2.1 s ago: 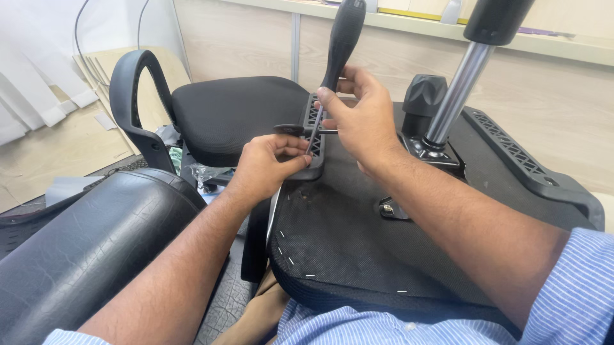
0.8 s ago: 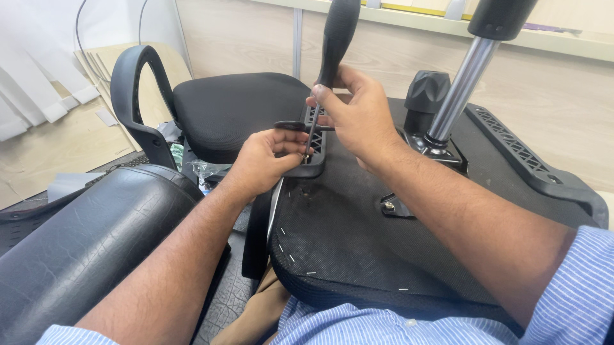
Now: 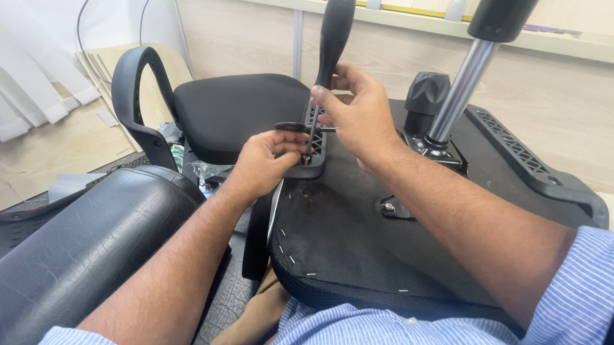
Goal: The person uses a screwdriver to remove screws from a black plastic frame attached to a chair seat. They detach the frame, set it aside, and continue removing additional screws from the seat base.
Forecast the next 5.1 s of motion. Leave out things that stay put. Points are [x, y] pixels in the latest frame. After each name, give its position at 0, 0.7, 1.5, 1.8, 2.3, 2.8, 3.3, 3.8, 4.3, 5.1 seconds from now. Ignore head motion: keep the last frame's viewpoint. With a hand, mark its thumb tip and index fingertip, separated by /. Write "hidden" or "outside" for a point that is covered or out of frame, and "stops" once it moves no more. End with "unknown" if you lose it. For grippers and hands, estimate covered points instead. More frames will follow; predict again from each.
left hand: [297, 154]/[304, 138] [299, 157]/[305, 142] [304, 155]/[306, 142] [306, 157]/[305, 141] [300, 154]/[304, 138] [301, 159]/[304, 139] [302, 157]/[304, 139] [304, 154]/[305, 143] [301, 155]/[308, 138] [309, 156]/[309, 145]
right hand: [318, 91]/[326, 68] [318, 90]/[328, 71] [317, 89]/[326, 68] [316, 88]/[330, 67] [325, 88]/[325, 71] [325, 88]/[322, 74] [308, 94]/[311, 75] [304, 89]/[310, 79] [332, 84]/[332, 68] [313, 89]/[322, 76]

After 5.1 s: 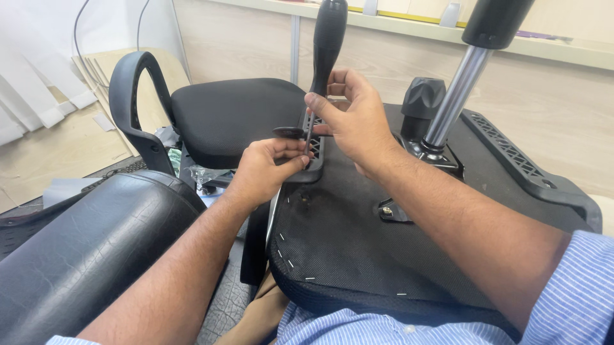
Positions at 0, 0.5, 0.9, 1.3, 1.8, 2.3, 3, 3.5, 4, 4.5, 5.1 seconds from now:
right hand: [309, 95]/[319, 82] [307, 95]/[318, 83] [316, 95]/[321, 78] [322, 95]/[323, 79] [321, 95]/[327, 76] [317, 96]/[325, 79] [318, 96]/[323, 79] [316, 95]/[322, 84] [317, 96]/[324, 81] [314, 94]/[323, 82] [321, 92]/[326, 77]

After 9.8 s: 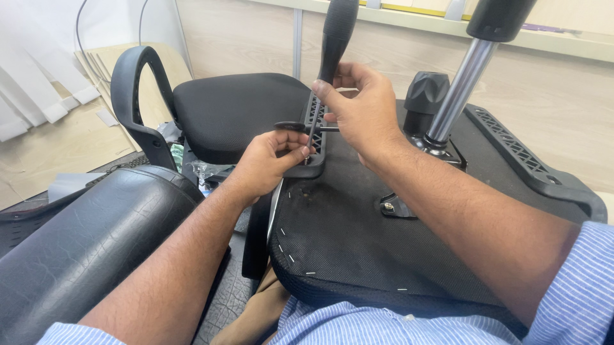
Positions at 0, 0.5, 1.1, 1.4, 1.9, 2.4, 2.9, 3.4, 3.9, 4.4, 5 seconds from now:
right hand: [318, 85]/[326, 73] [313, 83]/[323, 74] [328, 88]/[332, 70] [317, 84]/[326, 72] [322, 82]/[332, 59] [319, 86]/[329, 56] [316, 83]/[328, 65] [317, 83]/[326, 71] [325, 82]/[326, 60] [319, 83]/[326, 75] [321, 83]/[327, 72]

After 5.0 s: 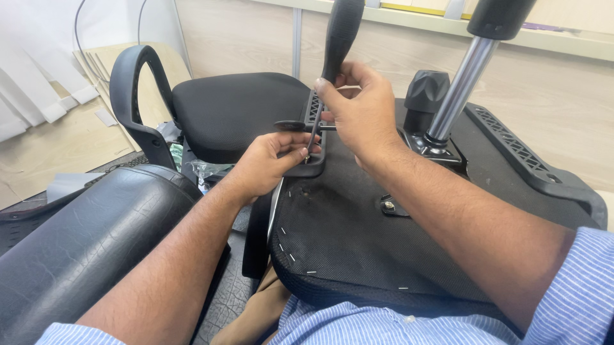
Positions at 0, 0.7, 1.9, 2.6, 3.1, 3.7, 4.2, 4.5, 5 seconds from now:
right hand: [321, 84]/[327, 74] [319, 80]/[335, 58] [315, 83]/[322, 71] [320, 85]/[327, 65] [322, 88]/[328, 70] [320, 88]/[326, 71] [314, 88]/[321, 63] [314, 85]/[324, 67] [316, 83]/[325, 72]

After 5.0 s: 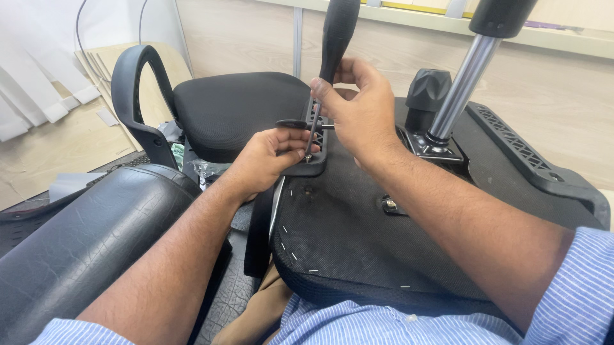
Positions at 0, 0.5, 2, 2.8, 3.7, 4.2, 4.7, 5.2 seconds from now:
right hand: [317, 81]/[326, 70] [316, 84]/[324, 67] [313, 86]/[323, 68] [320, 88]/[329, 63] [315, 88]/[326, 68] [324, 86]/[332, 55] [316, 87]/[327, 65] [313, 85]/[323, 69]

